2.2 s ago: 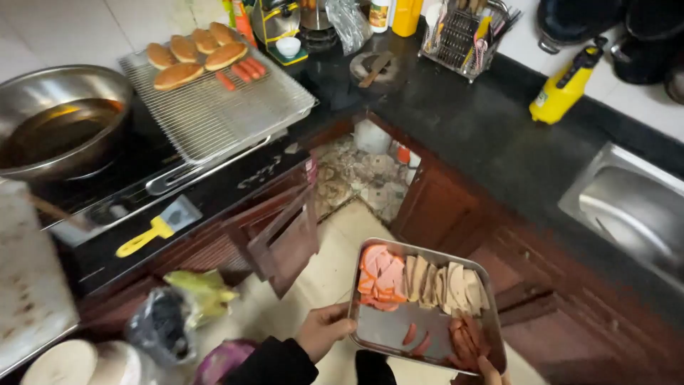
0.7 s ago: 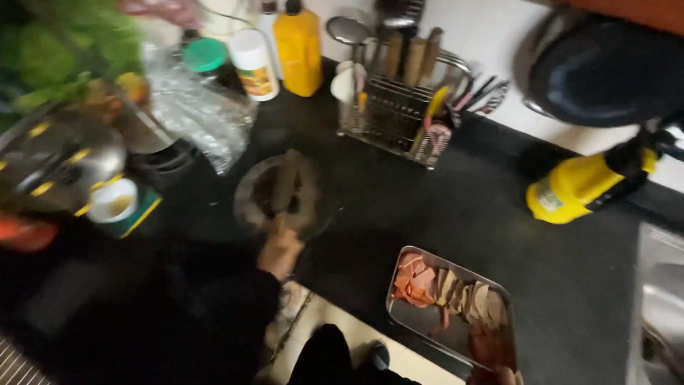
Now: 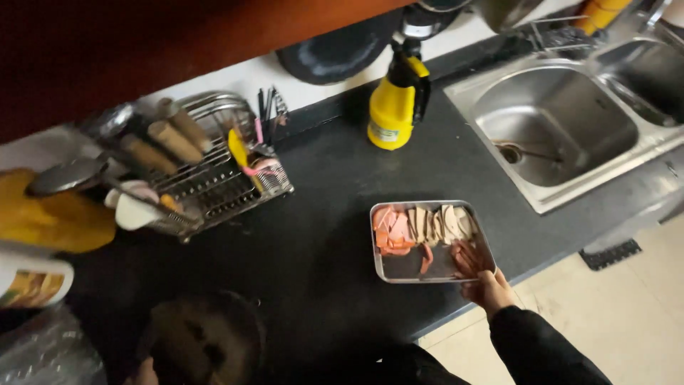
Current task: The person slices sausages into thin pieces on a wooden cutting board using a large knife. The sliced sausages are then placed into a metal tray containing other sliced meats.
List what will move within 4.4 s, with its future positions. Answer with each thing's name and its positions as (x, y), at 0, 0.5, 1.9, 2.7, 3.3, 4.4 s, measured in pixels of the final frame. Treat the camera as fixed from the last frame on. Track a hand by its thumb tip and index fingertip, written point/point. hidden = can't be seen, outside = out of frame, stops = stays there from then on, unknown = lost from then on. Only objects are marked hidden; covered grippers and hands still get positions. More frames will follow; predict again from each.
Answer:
metal tray of sliced meats: (430, 242) (443, 220) (448, 225) stops
large knife with wooden handle: (231, 343) (252, 325) (382, 278) (501, 276) (527, 262) (551, 247)
round dark wooden cutting board: (228, 332) (258, 315) (295, 322) (295, 322) (295, 322) (336, 295)
right hand: (479, 276)/(473, 264) (485, 255)/(487, 240) (419, 322)/(401, 306) (503, 273)/(514, 277) (519, 259)/(528, 258) (542, 241)/(548, 238)

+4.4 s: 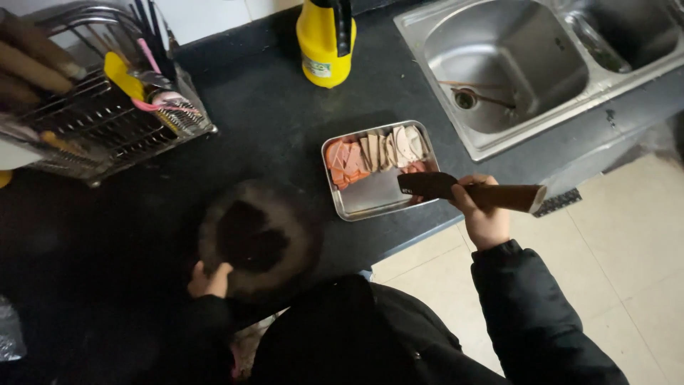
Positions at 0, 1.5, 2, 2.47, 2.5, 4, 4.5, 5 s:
large knife with wooden handle: (468, 191) hidden hidden (349, 255) (350, 252) (339, 212) (338, 220) (334, 216)
round dark wooden cutting board: (260, 240) (300, 200) stops
red sausage: hidden outside outside outside outside (303, 194) (299, 198) (299, 198)
left hand: (230, 262)/(201, 260) outside outside outside outside (307, 194)/(296, 200) (303, 200)/(291, 200) (300, 202)/(282, 191)

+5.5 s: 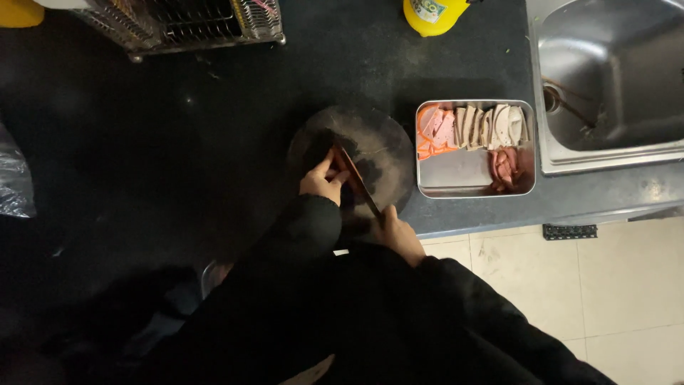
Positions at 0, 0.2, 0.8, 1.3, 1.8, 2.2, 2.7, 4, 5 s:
large knife with wooden handle: (361, 186) (356, 181) (379, 221) (380, 210) (397, 200) (376, 191) (373, 197) (370, 185) (357, 165)
red sausage: (344, 166) (345, 167) (346, 168) (342, 170) (353, 173) (357, 175) (356, 166) (358, 172) (359, 165)
left hand: (349, 174)/(333, 153) (348, 173)/(331, 154) (343, 175)/(323, 157) (350, 183)/(327, 166) (356, 187)/(342, 169) (354, 176)/(343, 156) (356, 184)/(350, 171) (362, 177)/(349, 171) (357, 179)/(347, 163)
right hand: (373, 224)/(385, 217) (366, 215)/(379, 213) (395, 265)/(408, 264) (400, 264)/(412, 261) (406, 245)/(409, 218) (393, 235)/(389, 205) (393, 240)/(387, 210) (394, 228)/(386, 199) (379, 213)/(372, 186)

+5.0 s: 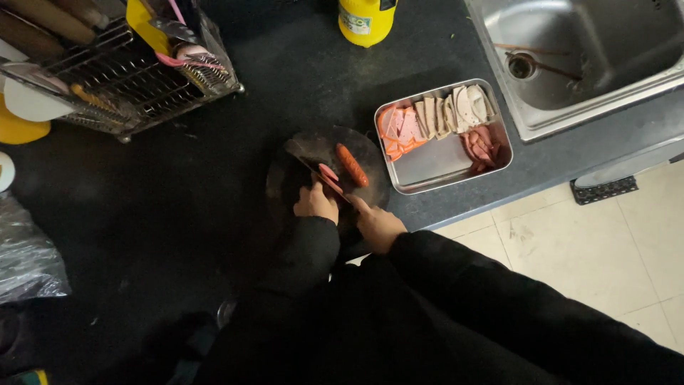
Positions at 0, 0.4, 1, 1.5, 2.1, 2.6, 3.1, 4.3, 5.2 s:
large knife with wooden handle: (328, 183) (343, 200) (345, 202) (323, 180) (347, 206) (349, 209) (326, 186) (332, 193) (354, 210)
left hand: (329, 195)/(318, 183) (332, 194)/(321, 187) (333, 197)/(323, 191) (330, 196)/(321, 190) (334, 195)/(326, 195) (330, 198)/(326, 198) (329, 199)/(324, 198) (327, 201)/(331, 210) (332, 207)/(327, 201)
right hand: (360, 222)/(348, 198) (374, 233)/(362, 211) (376, 237)/(362, 213) (356, 215)/(343, 192) (378, 239)/(366, 216) (376, 239)/(366, 217) (347, 230)/(342, 196) (357, 223)/(349, 203) (379, 239)/(371, 221)

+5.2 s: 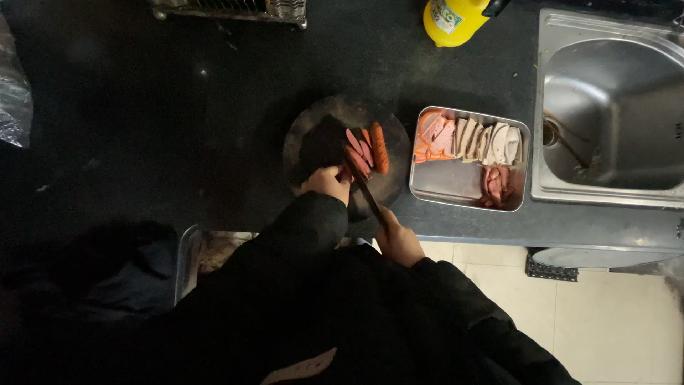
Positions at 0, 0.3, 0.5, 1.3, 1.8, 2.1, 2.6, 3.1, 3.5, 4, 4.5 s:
large knife with wooden handle: (364, 190) (357, 180) (353, 172) (365, 196) (354, 178) (365, 190) (364, 200) (366, 186) (366, 200) (365, 221) (365, 223)
red sausage: (358, 156) (358, 157) (359, 157) (359, 157) (359, 158) (359, 157) (359, 157) (362, 154) (362, 154) (387, 164) (403, 142)
left hand: (348, 178)/(344, 170) (347, 177)/(347, 181) (346, 177)/(346, 181) (349, 176)/(345, 173) (346, 179)/(346, 180) (346, 178)/(342, 175) (347, 180)/(344, 177) (344, 179)/(343, 176) (339, 122)/(339, 111) (391, 134)/(376, 120) (403, 151)/(403, 140)
right hand: (377, 227)/(376, 208) (367, 217)/(370, 203) (364, 209)/(367, 194) (379, 234)/(377, 215) (365, 215)/(367, 197) (377, 227)/(377, 205) (376, 235)/(377, 216) (377, 225)/(377, 201) (377, 242)/(379, 219) stops

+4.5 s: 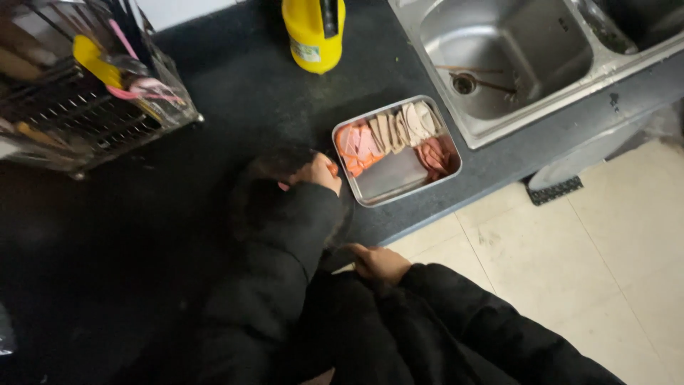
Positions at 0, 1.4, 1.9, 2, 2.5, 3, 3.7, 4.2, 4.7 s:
large knife with wooden handle: (338, 255) (320, 227) (319, 227) (308, 215) (318, 221) (316, 224) (324, 224) (318, 223) (325, 220)
red sausage: (332, 169) (298, 200) (298, 200) (297, 198) (300, 199) (300, 201) (302, 205) (300, 205) (305, 201)
left hand: (334, 177)/(329, 168) (299, 222)/(281, 202) (302, 221)/(293, 215) (299, 219)/(293, 215) (301, 222)/(288, 212) (298, 223)/(293, 218) (297, 223)/(293, 221) (299, 224)/(295, 222) (299, 222)/(285, 216)
right hand: (355, 266)/(347, 246) (348, 251)/(340, 233) (349, 251)/(339, 236) (339, 244)/(331, 230) (345, 247)/(337, 227) (347, 251)/(338, 231) (349, 250)/(345, 236) (341, 249)/(332, 229) (348, 245)/(346, 229)

